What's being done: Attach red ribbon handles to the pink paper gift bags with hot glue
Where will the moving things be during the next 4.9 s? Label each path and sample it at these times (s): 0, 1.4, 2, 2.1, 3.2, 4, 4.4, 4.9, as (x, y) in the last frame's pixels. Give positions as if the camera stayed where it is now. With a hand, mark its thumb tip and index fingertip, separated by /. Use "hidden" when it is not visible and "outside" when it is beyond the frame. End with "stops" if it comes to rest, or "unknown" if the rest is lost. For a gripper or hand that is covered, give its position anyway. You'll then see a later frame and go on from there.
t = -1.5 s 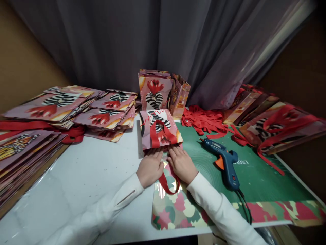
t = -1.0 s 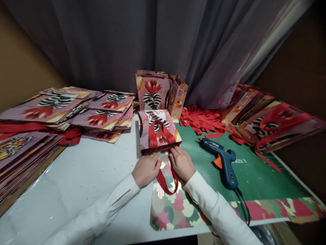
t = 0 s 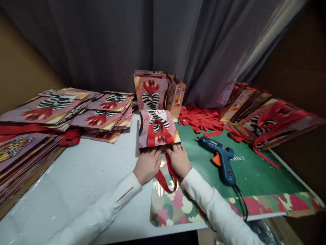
left hand: (159, 157)/(162, 146) (146, 149)/(152, 144) (146, 152)/(155, 147) (147, 152)/(156, 147) (148, 153)/(153, 151) (141, 150)/(146, 149) (140, 150)/(145, 149) (133, 149)/(143, 149)
right hand: (169, 153)/(164, 146) (172, 148)/(167, 139) (171, 149)/(163, 145) (169, 151)/(161, 148) (167, 153)/(163, 149) (179, 148)/(172, 146) (179, 148)/(172, 146) (181, 152)/(171, 141)

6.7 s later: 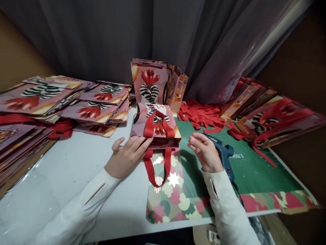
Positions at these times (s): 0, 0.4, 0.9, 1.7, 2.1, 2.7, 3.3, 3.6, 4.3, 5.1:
left hand: (143, 148)/(151, 139) (143, 148)/(151, 139) (143, 148)/(151, 138) (143, 148)/(152, 138) (142, 148)/(151, 141) (142, 150)/(149, 149) (142, 150)/(151, 149) (143, 152)/(151, 150) (147, 157)/(154, 155) (143, 149)/(149, 148)
right hand: (191, 140)/(193, 135) (193, 137)/(194, 136) (197, 135)/(196, 133) (201, 135)/(200, 133) (186, 145)/(181, 144) (179, 151)/(175, 141) (181, 148)/(175, 142) (179, 148)/(176, 139) (180, 146)/(180, 149) (186, 142)/(184, 143)

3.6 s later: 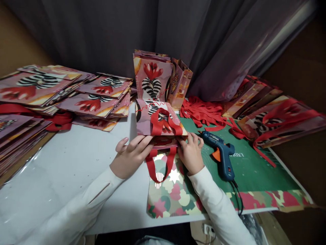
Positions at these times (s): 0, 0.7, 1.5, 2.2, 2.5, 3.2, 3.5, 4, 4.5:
left hand: (144, 147)/(153, 146) (148, 153)/(155, 151) (145, 145)/(151, 144) stops
right hand: (180, 145)/(177, 136) (182, 143)/(181, 146) (188, 139)/(186, 139) (203, 132)/(198, 131) (199, 134)/(197, 134) (207, 131)/(197, 129) (209, 130)/(196, 129) (205, 131)/(204, 122) (185, 149)/(176, 141)

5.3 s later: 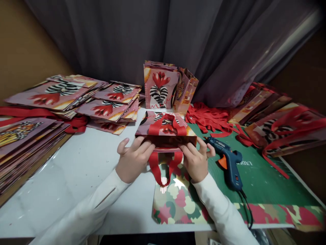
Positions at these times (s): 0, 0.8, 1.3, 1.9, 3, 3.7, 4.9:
pink paper gift bag with red ribbon handles: (166, 129) (165, 129) (166, 130) (168, 132) (169, 132) (158, 125) (158, 126)
left hand: (148, 147)/(153, 148) (145, 147)/(148, 149) (148, 152)/(153, 152) (150, 152)/(155, 153) (154, 155)/(157, 157) (145, 144)/(146, 143) (145, 145)/(148, 145)
right hand: (186, 147)/(179, 145) (187, 147)/(182, 144) (186, 152)/(179, 144) (188, 151)/(183, 141) (182, 156)/(179, 148) (199, 142)/(196, 139) (198, 142)/(196, 139)

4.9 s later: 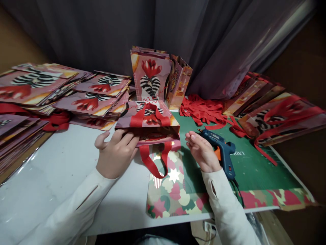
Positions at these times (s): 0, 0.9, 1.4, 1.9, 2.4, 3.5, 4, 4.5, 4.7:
pink paper gift bag with red ribbon handles: (149, 120) (150, 120) (150, 120) (150, 120) (150, 120) (150, 121) (158, 122) (160, 123) (162, 123)
left hand: (135, 141)/(138, 140) (135, 142)/(139, 141) (136, 142)/(138, 141) (136, 141)/(137, 140) (136, 141)/(138, 140) (136, 141)/(141, 143) (143, 144)/(152, 140) (147, 146)/(151, 143) (152, 149)/(159, 141)
right hand: (191, 135)/(190, 133) (204, 130)/(198, 141) (197, 131)/(194, 133) (211, 127)/(194, 128) (193, 136)/(193, 131) (183, 144)/(184, 140) (170, 140)/(176, 152) unknown

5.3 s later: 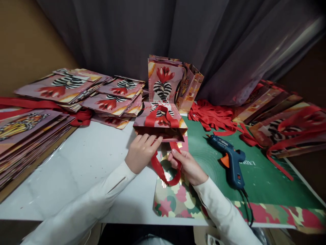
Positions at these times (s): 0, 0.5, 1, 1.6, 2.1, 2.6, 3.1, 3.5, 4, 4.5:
pink paper gift bag with red ribbon handles: (161, 120) (159, 119) (149, 115) (159, 120) (162, 126) stops
left hand: (155, 143)/(161, 137) (150, 140)/(158, 133) (140, 138)/(152, 128) (147, 143)/(157, 135) (156, 157)/(167, 148) (165, 154)/(168, 152) (165, 153)/(165, 155) (161, 149)/(162, 153) (165, 155)/(167, 154) (165, 154)/(166, 155)
right hand: (172, 148)/(168, 160) (168, 159)/(162, 165) (188, 140)/(179, 141) (170, 153)/(167, 152) (169, 155)/(167, 158) (168, 157)/(167, 157) (167, 159)/(164, 157) (167, 158)/(165, 157) (169, 157)/(166, 158) (170, 158)/(166, 156)

